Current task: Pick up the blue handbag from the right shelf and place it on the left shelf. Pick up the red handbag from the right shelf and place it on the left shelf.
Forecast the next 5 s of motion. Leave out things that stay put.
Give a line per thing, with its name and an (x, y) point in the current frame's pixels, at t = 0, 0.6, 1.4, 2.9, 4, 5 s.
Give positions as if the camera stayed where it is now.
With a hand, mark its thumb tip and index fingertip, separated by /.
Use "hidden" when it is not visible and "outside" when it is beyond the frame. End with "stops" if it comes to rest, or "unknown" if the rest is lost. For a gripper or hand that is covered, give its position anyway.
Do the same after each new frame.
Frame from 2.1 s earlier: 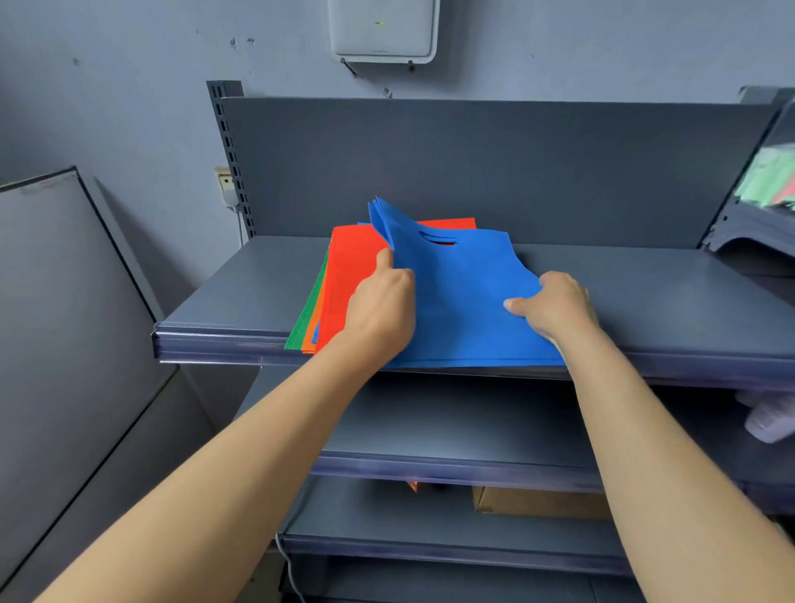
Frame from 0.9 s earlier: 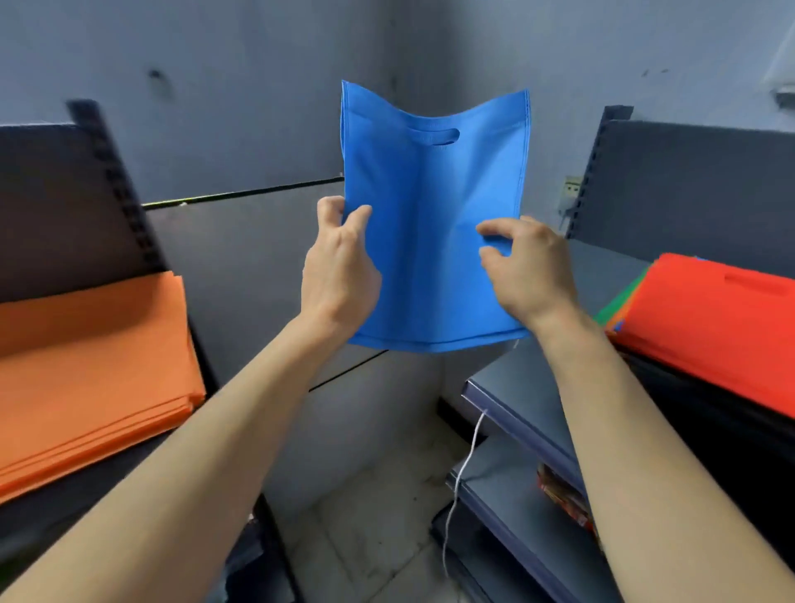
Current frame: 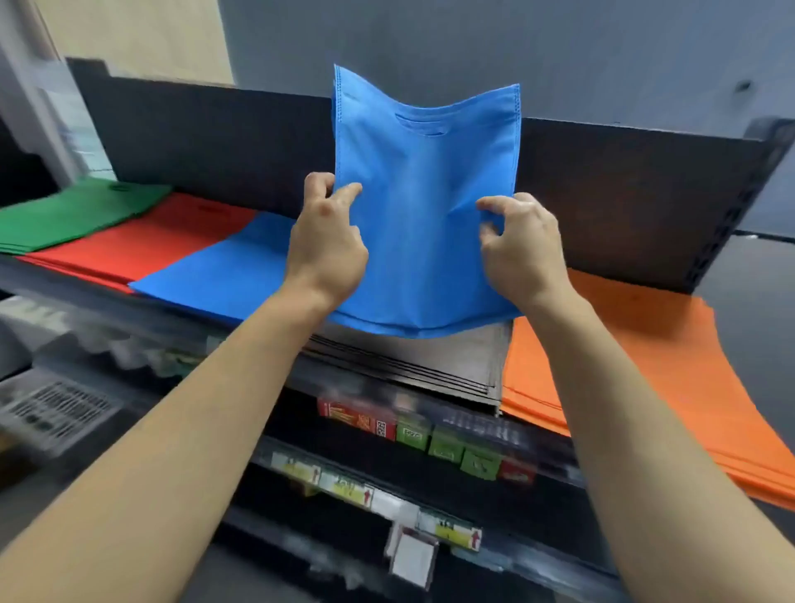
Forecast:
blue non-woven handbags: (425, 218) (163, 209) (196, 281) stops
left hand: (343, 222)/(347, 175) (173, 210)/(183, 182) (253, 234)/(269, 217) unknown
right hand: (487, 220)/(478, 200) (316, 208)/(314, 190) (333, 244)/(349, 243) unknown

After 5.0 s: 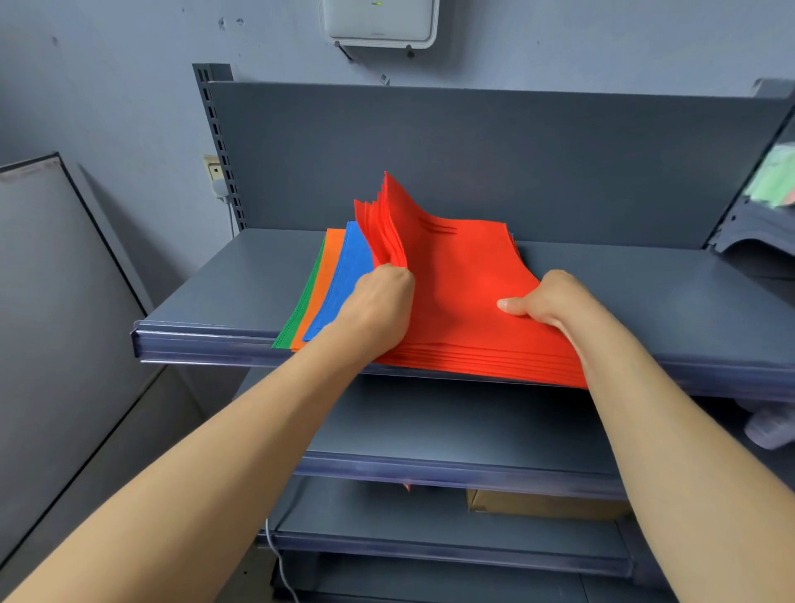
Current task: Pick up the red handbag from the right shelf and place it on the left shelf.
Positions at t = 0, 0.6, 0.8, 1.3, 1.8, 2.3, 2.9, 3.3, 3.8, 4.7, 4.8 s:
red non-woven handbags: (462, 296) (464, 300) (454, 297) (448, 218) (418, 170) (333, 146) hidden hidden hidden hidden hidden
left hand: (379, 294)/(392, 300) (388, 300)/(400, 258) (377, 296)/(402, 245) (347, 239)/(372, 177) (318, 256)/(326, 167) (207, 280)/(199, 142) unknown
right hand: (498, 301)/(537, 299) (506, 300)/(543, 281) (507, 297)/(543, 282) (504, 239)/(542, 236) (481, 224)/(540, 133) (414, 223)/(396, 165) unknown

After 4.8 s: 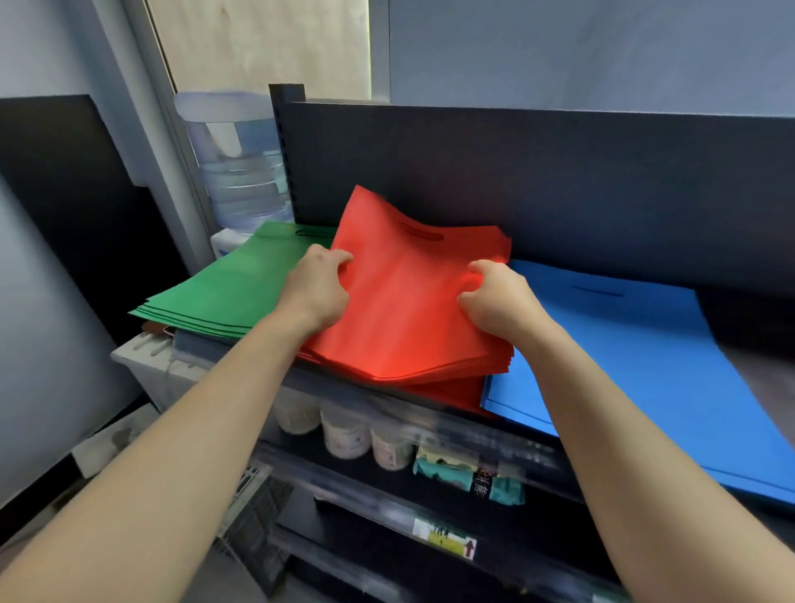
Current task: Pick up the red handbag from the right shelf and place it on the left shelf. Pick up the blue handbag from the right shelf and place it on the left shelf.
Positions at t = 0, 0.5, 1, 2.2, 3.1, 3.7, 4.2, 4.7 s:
left hand: (331, 284)/(345, 252) (315, 290)/(334, 287) (349, 287)/(358, 268) unknown
right hand: (470, 292)/(471, 266) (450, 299)/(462, 278) (486, 310)/(496, 299) unknown

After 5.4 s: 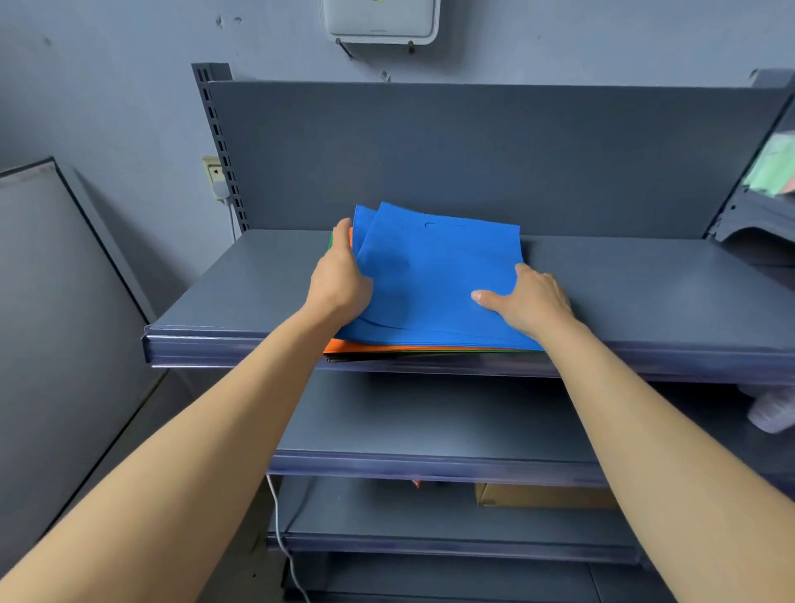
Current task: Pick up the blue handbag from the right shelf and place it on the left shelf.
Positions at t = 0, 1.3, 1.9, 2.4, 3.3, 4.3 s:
blue non-woven handbags: (435, 276) (211, 279) hidden hidden hidden hidden
left hand: (358, 277)/(353, 223) (19, 350)/(36, 258) unknown
right hand: (475, 287)/(520, 270) (307, 267)/(294, 177) unknown

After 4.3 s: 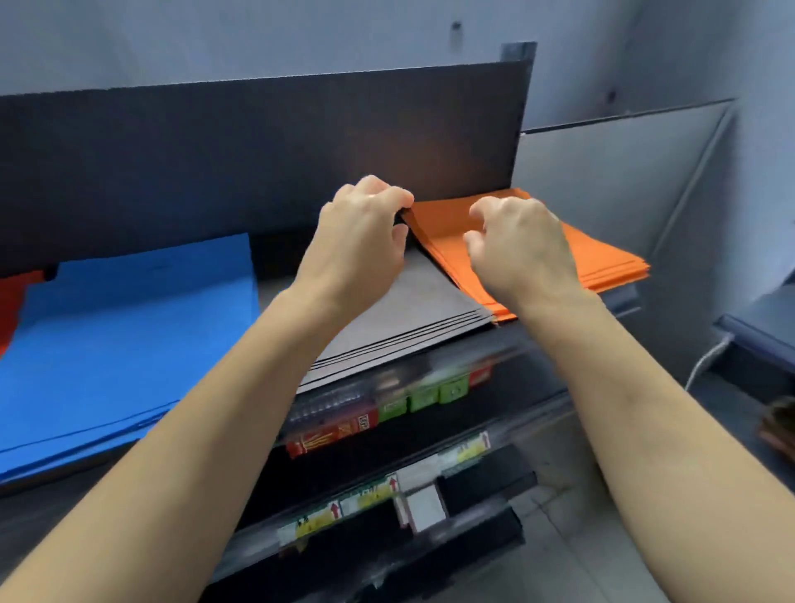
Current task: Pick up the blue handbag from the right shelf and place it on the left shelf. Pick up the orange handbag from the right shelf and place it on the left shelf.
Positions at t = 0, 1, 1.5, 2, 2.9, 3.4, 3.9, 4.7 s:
left hand: (398, 219)/(409, 188) outside outside outside outside outside outside outside
right hand: (469, 218)/(474, 206) outside outside outside outside outside outside outside

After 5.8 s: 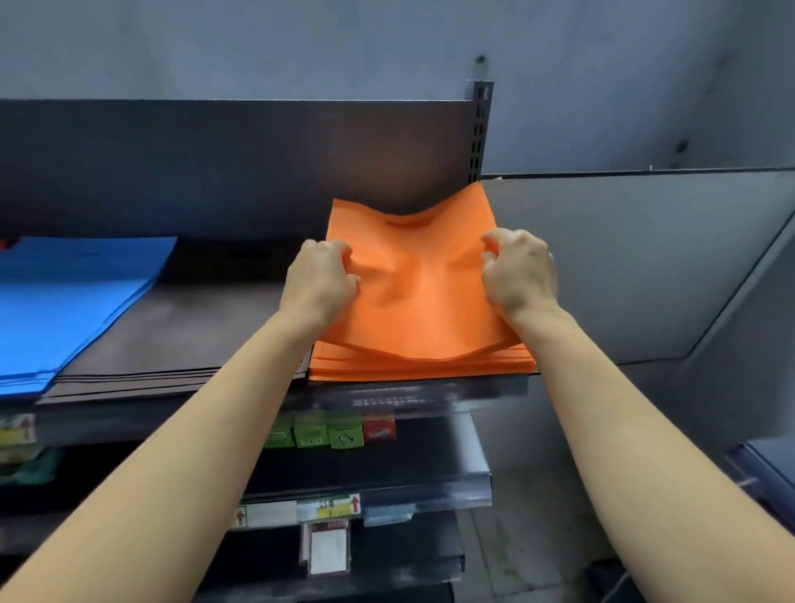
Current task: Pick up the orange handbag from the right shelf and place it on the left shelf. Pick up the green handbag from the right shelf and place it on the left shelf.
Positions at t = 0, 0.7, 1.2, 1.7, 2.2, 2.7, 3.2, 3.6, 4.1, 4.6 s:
orange non-woven handbags: (416, 283) (408, 303) hidden hidden hidden hidden hidden hidden hidden hidden
left hand: (358, 271)/(346, 244) (574, 254)/(581, 234) outside outside outside outside outside outside outside outside
right hand: (492, 244)/(486, 225) (663, 259)/(667, 254) outside outside outside outside outside outside unknown

